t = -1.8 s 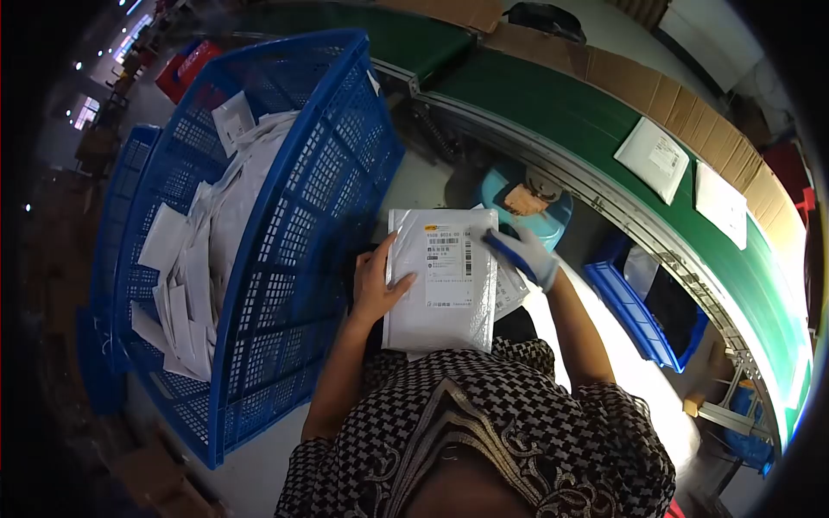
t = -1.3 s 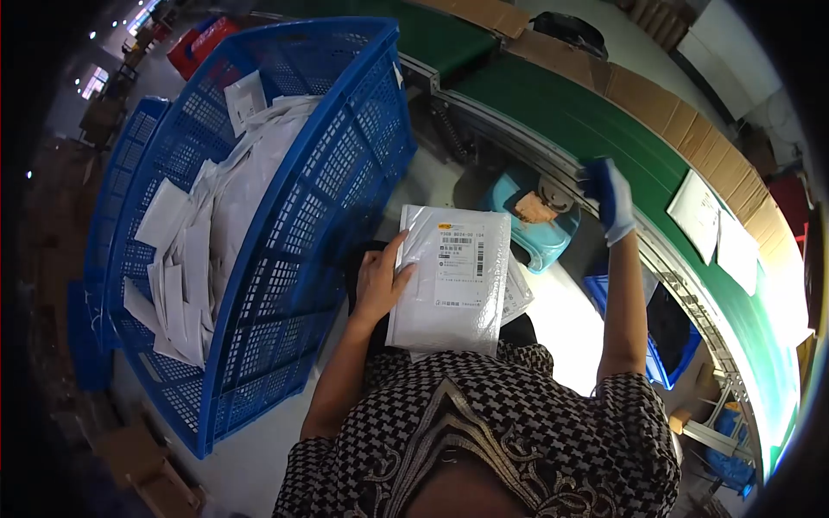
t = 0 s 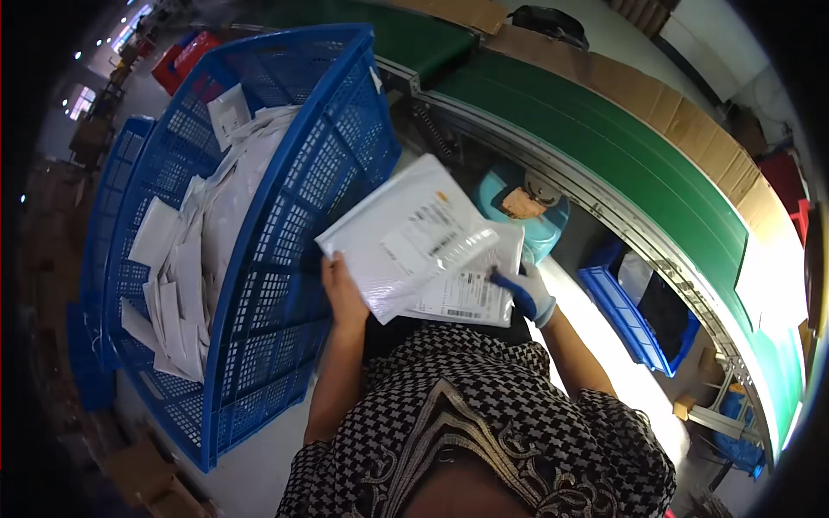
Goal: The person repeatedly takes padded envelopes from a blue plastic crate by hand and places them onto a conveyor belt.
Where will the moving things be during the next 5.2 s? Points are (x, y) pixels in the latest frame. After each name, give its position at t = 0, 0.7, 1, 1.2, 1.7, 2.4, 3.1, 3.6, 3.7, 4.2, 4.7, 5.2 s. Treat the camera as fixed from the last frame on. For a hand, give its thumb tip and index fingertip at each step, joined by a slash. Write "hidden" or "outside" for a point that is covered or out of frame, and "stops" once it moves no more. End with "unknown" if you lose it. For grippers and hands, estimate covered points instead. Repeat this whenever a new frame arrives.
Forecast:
white padded envelope: (402, 236) (419, 246) (554, 126) (554, 126) (554, 126) (554, 126) hidden hidden hidden hidden hidden hidden
white padded envelope: (473, 282) (668, 203) (668, 203) (668, 203) hidden hidden hidden hidden hidden hidden hidden hidden
bunch of white padded envelopes: hidden hidden hidden hidden hidden (184, 252) (189, 253) (161, 239) (135, 235) (352, 296) (419, 296) (411, 295)
white padded envelope: hidden hidden hidden hidden hidden hidden hidden hidden hidden hidden (506, 256) (596, 121)
left hand: (341, 256)/(346, 243) (342, 260)/(353, 249) (345, 260)/(357, 254) (356, 263)/(362, 259) (192, 302)/(183, 288) (200, 281)/(181, 268) (204, 285)/(199, 288) (167, 292)/(157, 297) (140, 292)/(133, 296) (292, 313)/(285, 258) (384, 274)/(376, 260) (378, 280)/(372, 267)
right hand: (504, 264)/(501, 257) (484, 234)/(485, 236) (547, 184)/(549, 179) (476, 192)/(467, 195) (336, 233)/(341, 235) (333, 245)/(337, 240) (331, 244)/(340, 242) (345, 237)/(357, 239) (353, 235)/(364, 235) (492, 209)/(458, 201) (491, 234)/(485, 243) (580, 178)/(567, 177)

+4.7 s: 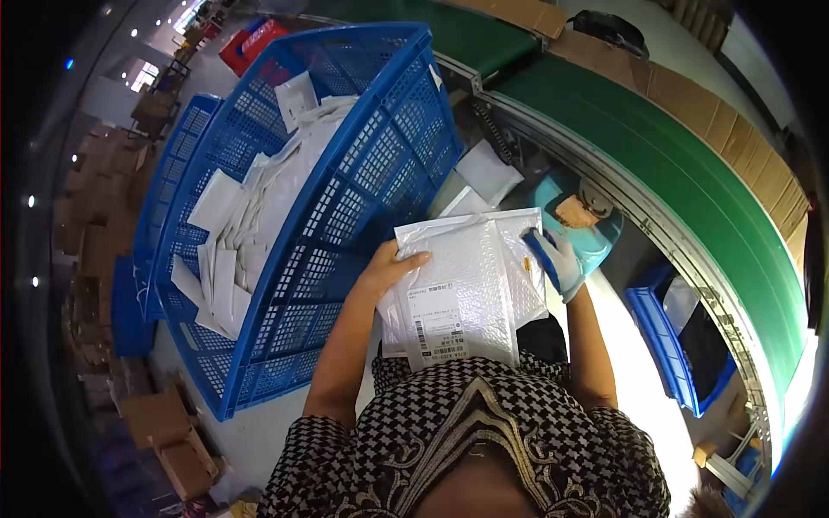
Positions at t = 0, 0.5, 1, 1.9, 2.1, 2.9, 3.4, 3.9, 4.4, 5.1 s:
bunch of white padded envelopes: (456, 287) (449, 285) (456, 292) (446, 289) (443, 289) (448, 288) (449, 289) (467, 288) (609, 119) (725, 221)
white padded envelope: (518, 246) (637, 126) (753, 253) (753, 253) (753, 253) hidden hidden hidden hidden hidden
white padded envelope: hidden (454, 201) (594, 186) (696, 186) (696, 186) (696, 186) (696, 186) hidden hidden hidden
white padded envelope: hidden hidden hidden (514, 283) (525, 230) (659, 144) (659, 144) (659, 144) (659, 144) hidden
white padded envelope: hidden hidden hidden hidden hidden hidden (606, 124) (695, 176) stops
left hand: (425, 262)/(421, 248) (419, 266)/(416, 254) (413, 272)/(412, 262) (410, 269)/(414, 262) (408, 269)/(412, 260) (405, 269)/(411, 253) (420, 273)/(430, 255) (418, 263)/(422, 248) (422, 245)/(424, 238) (392, 249)/(394, 244)
right hand: (532, 236)/(527, 244) (629, 189)/(617, 187) (652, 216)/(654, 207) (510, 276)/(513, 285) (583, 231)/(576, 236) (478, 238)/(485, 240) (634, 178)/(622, 178) (506, 263)/(505, 262) (648, 150)/(641, 153) (493, 186)/(510, 181)

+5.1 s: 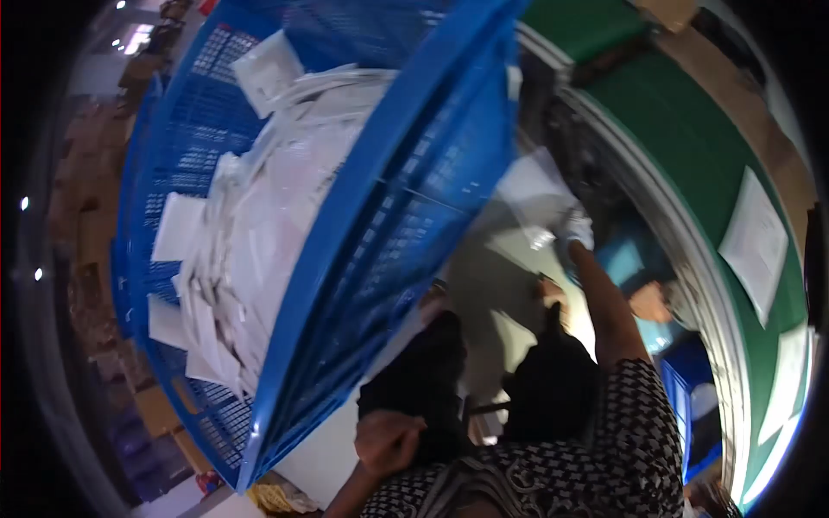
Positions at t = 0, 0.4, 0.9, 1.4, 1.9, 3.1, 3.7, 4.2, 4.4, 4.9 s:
white padded envelope: (538, 194) (529, 207) (502, 358) outside (786, 324) (783, 409) stops
white padded envelope: hidden (345, 198) (345, 198) (345, 198) (345, 198) (345, 198) (364, 170) (279, 86) (93, 209) (536, 488)
white padded envelope: hidden hidden hidden hidden hidden (286, 216) (313, 240) (198, 87) hidden (535, 436)
left hand: (414, 428)/(419, 425) (415, 425)/(416, 413) (451, 436)/(439, 427) outside (279, 481)/(244, 460) (271, 242)/(256, 243) (324, 173)/(330, 177) (241, 194)/(232, 171) (67, 325)/(68, 284) (465, 439)/(473, 414)
right hand: (553, 225)/(575, 218) (538, 233)/(544, 237) (547, 422)/(542, 414) outside (769, 405)/(765, 402) (387, 381)/(383, 374) (374, 392)/(373, 380) (383, 379)/(397, 367) (417, 405)/(418, 389) (567, 478)/(586, 447)

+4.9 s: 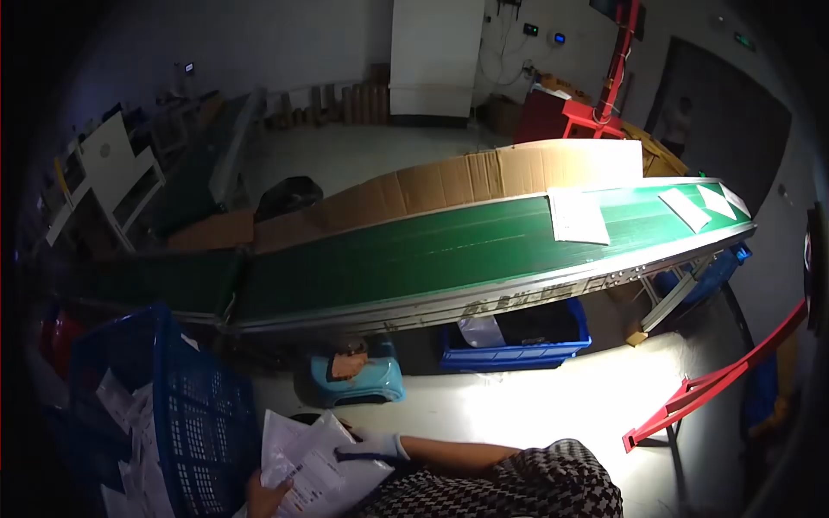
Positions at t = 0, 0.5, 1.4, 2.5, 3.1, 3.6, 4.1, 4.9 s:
white padded envelope: (330, 469) (328, 437) (372, 273) hidden hidden hidden hidden hidden
white padded envelope: (282, 443) (297, 507) (302, 476) (266, 297) (252, 299) (252, 299) (252, 299) hidden
left hand: (279, 483)/(268, 467) (286, 479)/(267, 450) (292, 464)/(268, 437) (155, 501)/(136, 486) (172, 462)/(153, 440) (147, 405)/(134, 382) (143, 404)/(133, 375) (127, 410)/(123, 398)
right hand: (339, 449)/(332, 431) (351, 406)/(347, 400) (313, 443)/(320, 441) (320, 278)/(304, 269) (228, 504)/(219, 497) (225, 499)/(218, 489) (204, 467)/(202, 466) (224, 487)/(228, 480)

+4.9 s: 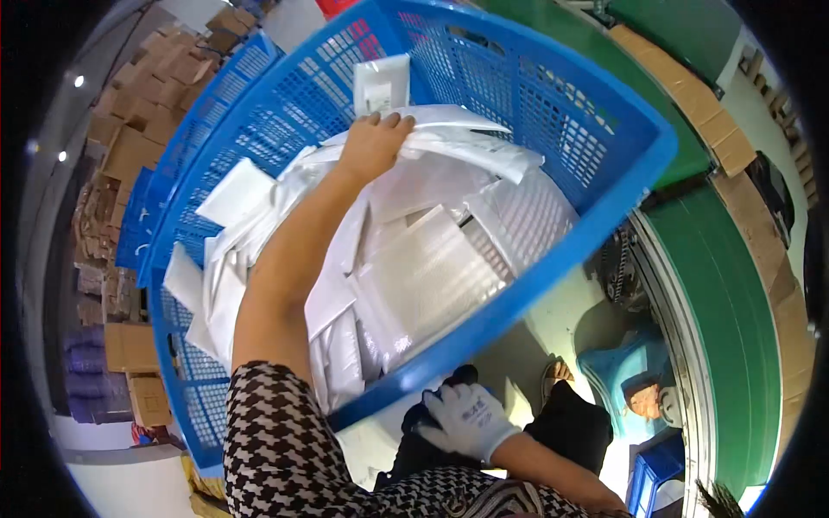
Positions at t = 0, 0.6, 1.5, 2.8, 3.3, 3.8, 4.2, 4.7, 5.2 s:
bunch of white padded envelopes: (440, 140) outside outside outside outside (695, 474) (710, 499) stops
white padded envelope: hidden outside outside (747, 459) (739, 488) (739, 488) (739, 488) (739, 488) hidden
left hand: (393, 140)/(405, 122) outside outside outside/(518, 515) outside outside (286, 443)/(281, 430) (405, 264)/(402, 225) (364, 294)/(364, 268)
right hand: (426, 422)/(440, 400) outside (704, 493)/(711, 472) (739, 440)/(730, 435) outside/(564, 510) (683, 490)/(706, 468) (553, 434)/(540, 420) (418, 393)/(429, 383) (422, 394)/(433, 385)

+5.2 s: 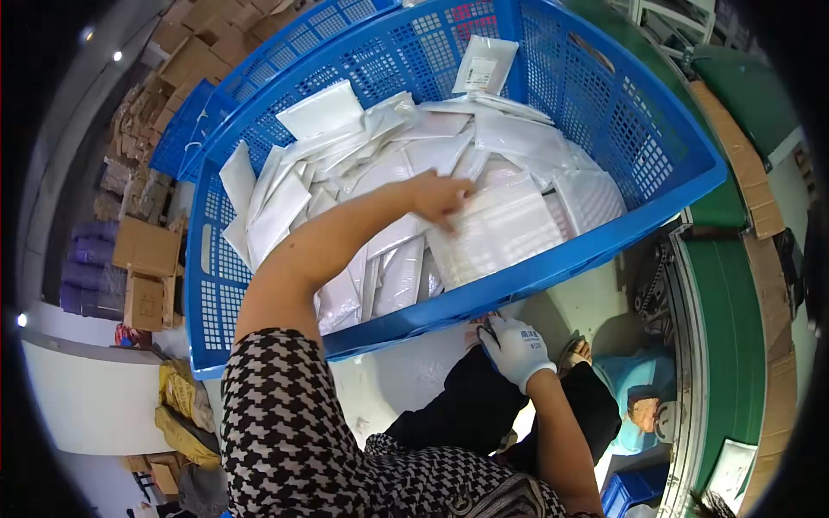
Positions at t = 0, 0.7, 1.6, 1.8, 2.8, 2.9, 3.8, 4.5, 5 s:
bunch of white padded envelopes: hidden (380, 203) (379, 203) (381, 187) (384, 190) (385, 192) (239, 186) (525, 429) (544, 430)
white padded envelope: hidden hidden hidden hidden hidden hidden hidden (577, 508) outside
left hand: (447, 230)/(454, 207) (413, 254)/(418, 205) (360, 212)/(366, 186) (390, 219)/(404, 182) (398, 239)/(408, 206) (399, 241)/(407, 211) (205, 226)/(195, 189) (499, 433)/(522, 409) (505, 436)/(544, 404)
right hand: (486, 332)/(493, 328) (479, 333)/(491, 335) (506, 345)/(516, 346) unknown

